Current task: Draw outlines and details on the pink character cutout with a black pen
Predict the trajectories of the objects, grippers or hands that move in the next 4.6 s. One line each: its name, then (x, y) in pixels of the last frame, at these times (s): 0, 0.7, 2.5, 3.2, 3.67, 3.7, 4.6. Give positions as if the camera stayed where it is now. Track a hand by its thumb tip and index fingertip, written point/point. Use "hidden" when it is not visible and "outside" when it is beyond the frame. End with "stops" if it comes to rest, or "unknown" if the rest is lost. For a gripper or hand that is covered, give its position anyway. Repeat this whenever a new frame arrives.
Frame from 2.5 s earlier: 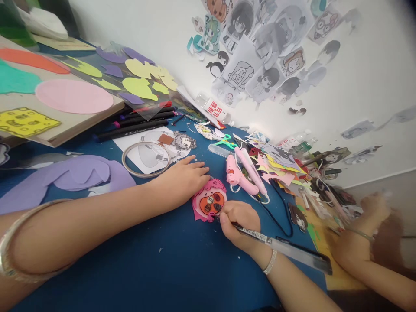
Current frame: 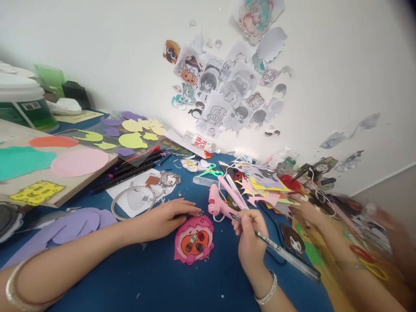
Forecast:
black pen: (276, 247) (264, 237) (262, 237) (248, 258) (234, 265) (235, 267) (243, 274)
pink character cutout: (194, 239) (194, 245) (186, 253) (186, 237) (184, 239) stops
left hand: (192, 224)/(199, 214) (178, 286)/(203, 223) (189, 226)/(191, 219) (187, 219)/(189, 205) (176, 262)/(193, 203) (175, 265)/(193, 203) (173, 264)/(196, 212)
right hand: (244, 214)/(238, 216) (238, 215)/(232, 208) (237, 213)/(235, 203) (209, 243)/(206, 245) (190, 256)/(197, 278) (192, 255)/(197, 279) (190, 266)/(195, 262)

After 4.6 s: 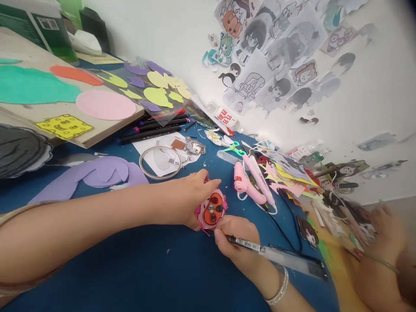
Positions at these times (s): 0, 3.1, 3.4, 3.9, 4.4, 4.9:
black pen: (268, 252) hidden (279, 276) (293, 284) (309, 295) (276, 248)
left hand: (196, 227)/(219, 184) (208, 230)/(216, 208) unknown

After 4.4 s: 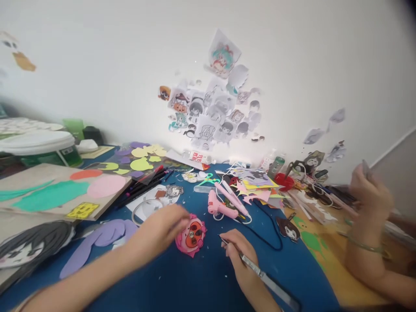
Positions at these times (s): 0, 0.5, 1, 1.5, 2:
black pen: (261, 274) (234, 247) (230, 253) (229, 252) (230, 257)
left hand: (192, 226)/(192, 218) (188, 244)/(189, 210) (188, 264)/(195, 217) (191, 257)/(194, 217) (189, 253)/(192, 216)
right hand: (230, 239)/(218, 240) (199, 242)/(210, 257) (200, 245)/(209, 259) (202, 246)/(208, 260) (206, 251)/(209, 261)

